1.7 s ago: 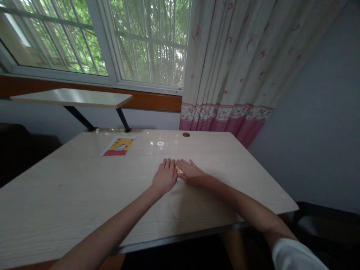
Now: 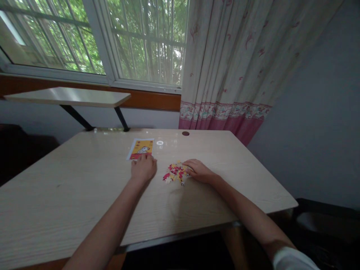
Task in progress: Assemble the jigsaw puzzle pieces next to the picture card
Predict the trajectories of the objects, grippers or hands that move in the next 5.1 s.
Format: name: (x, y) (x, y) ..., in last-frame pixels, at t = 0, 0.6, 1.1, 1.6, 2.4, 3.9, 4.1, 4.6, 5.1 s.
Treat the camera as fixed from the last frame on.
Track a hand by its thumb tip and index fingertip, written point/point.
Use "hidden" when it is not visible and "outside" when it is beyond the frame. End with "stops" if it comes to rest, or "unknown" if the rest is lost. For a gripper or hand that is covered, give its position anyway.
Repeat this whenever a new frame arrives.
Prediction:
yellow jigsaw piece with dark red mark: hidden hidden (189, 164) (188, 166) (186, 163) (182, 162) (182, 161) stops
left hand: (154, 160)/(150, 159) (153, 160)/(148, 159) (152, 161)/(147, 160) (155, 163)/(150, 160) (176, 166)/(178, 159) (181, 163)/(181, 166) (180, 164)/(181, 161) stops
right hand: (185, 170)/(182, 166) (186, 170)/(182, 165) (193, 164)/(191, 163) (189, 173)/(188, 168) (188, 165)/(186, 161) (183, 166)/(183, 162) (185, 163)/(184, 160) stops

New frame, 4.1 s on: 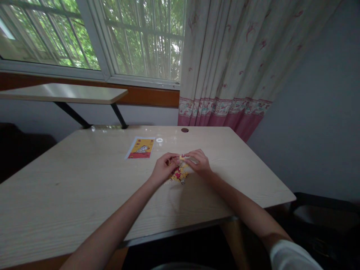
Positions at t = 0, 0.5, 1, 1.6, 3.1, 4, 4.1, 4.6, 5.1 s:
yellow jigsaw piece with dark red mark: (181, 157) (181, 157) (181, 155) (190, 149) (182, 150) (166, 145) (165, 145) (163, 148) (162, 152)
left hand: (180, 161)/(180, 158) (179, 160)/(180, 156) (178, 159)/(179, 156) (172, 157)/(173, 153) (154, 156)/(154, 157) stops
right hand: (184, 160)/(183, 157) (184, 159)/(183, 157) (184, 160)/(183, 155) (192, 152)/(191, 149) (183, 151)/(183, 148) (167, 147)/(165, 146) (166, 147)/(164, 147) (165, 149)/(163, 148) (162, 153)/(164, 152)

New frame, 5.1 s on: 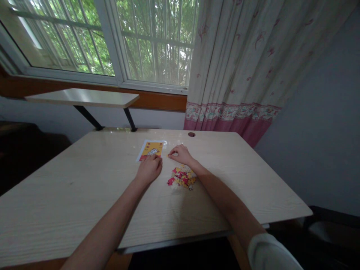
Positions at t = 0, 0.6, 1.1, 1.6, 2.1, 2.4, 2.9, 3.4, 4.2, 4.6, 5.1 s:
yellow jigsaw piece with red tip: hidden hidden hidden hidden hidden (192, 168) (187, 168) (184, 169) (185, 166) (193, 157) (198, 154)
left hand: (161, 162)/(161, 161) (161, 163)/(161, 162) (162, 162)/(161, 162) (165, 162)/(166, 162) (181, 172)/(184, 170) (182, 173)/(184, 172) (183, 169)/(184, 171) (180, 170)/(182, 173) (182, 167)/(182, 170) (180, 168)/(181, 169) (174, 169)/(174, 171)
right hand: (169, 157)/(170, 155) (169, 157)/(170, 156) (168, 161)/(169, 159) (179, 163)/(177, 163) (192, 170)/(189, 168) (192, 169)/(192, 168) (190, 169)/(191, 169) (188, 171)/(185, 168) (184, 173)/(183, 165) (193, 160)/(193, 156) (198, 157)/(198, 152)

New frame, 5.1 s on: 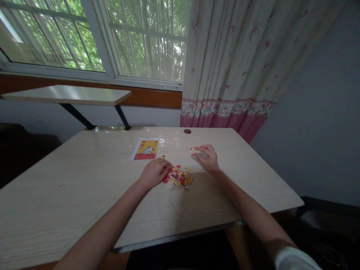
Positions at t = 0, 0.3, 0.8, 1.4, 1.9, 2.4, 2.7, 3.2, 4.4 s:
yellow jigsaw piece with red tip: (193, 151) (184, 156) (169, 155) stops
pink-red jigsaw piece: hidden hidden hidden hidden hidden (180, 167) (179, 164) (177, 162) (187, 151)
left hand: (169, 167)/(170, 168) (158, 161)/(158, 161) (160, 161)/(163, 159) (160, 161)/(163, 158) (159, 160)/(163, 158) (172, 166)/(175, 166) (178, 168)/(179, 169) (176, 163)/(175, 166) (173, 167)/(174, 170)
right hand: (194, 153)/(194, 149) (185, 158)/(185, 155) (171, 157)/(171, 154) (170, 157)/(171, 155) (170, 156)/(171, 153) (181, 170)/(180, 167) (180, 163)/(181, 163) (178, 165)/(178, 160) (189, 154)/(189, 152)

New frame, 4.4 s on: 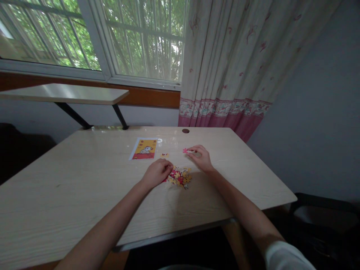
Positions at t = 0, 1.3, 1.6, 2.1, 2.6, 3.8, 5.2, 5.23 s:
pink-red jigsaw piece: (185, 151) (164, 151) stops
plain yellow jigsaw piece: hidden hidden hidden hidden hidden (176, 162) (192, 146) (192, 146)
left hand: (172, 167)/(173, 170) (172, 166)/(169, 160) (172, 165)/(169, 158) (168, 165)/(164, 159) (168, 163)/(167, 159) (178, 166)/(176, 169) (162, 172)/(162, 174) (162, 172)/(162, 174)
right hand: (187, 153)/(187, 151) (164, 152)/(165, 151) (164, 152)/(165, 151) (167, 156)/(168, 155) (176, 157)/(174, 157) (178, 163)/(174, 159) (195, 147)/(194, 148) (195, 147)/(194, 148)

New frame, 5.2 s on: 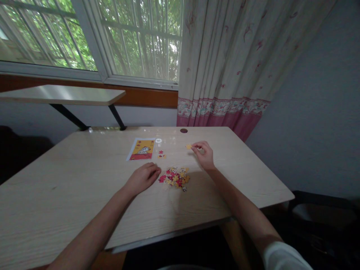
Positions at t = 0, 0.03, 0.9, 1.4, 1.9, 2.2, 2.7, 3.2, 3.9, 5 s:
plain yellow jigsaw piece: (189, 146) (189, 146) (171, 156) stops
pink-red jigsaw piece: hidden hidden hidden (162, 173) (161, 168) (168, 168) (175, 162) (173, 166) (187, 149) (167, 153)
left hand: (159, 172)/(160, 175) (160, 172)/(160, 175) (160, 174)/(162, 174) (160, 175)/(163, 173) (159, 168)/(160, 170) (165, 167)/(164, 173) (174, 167)/(173, 172) (173, 168)/(171, 173) (165, 170)/(169, 169) (167, 170)/(169, 171)
right hand: (193, 147)/(192, 147) (193, 147)/(192, 148) (173, 156)/(173, 156) (175, 157)/(174, 156) (181, 164)/(180, 164) (173, 170)/(170, 164) (174, 167)/(176, 162) (175, 168)/(174, 164) (190, 151)/(189, 149) (167, 153)/(169, 151)

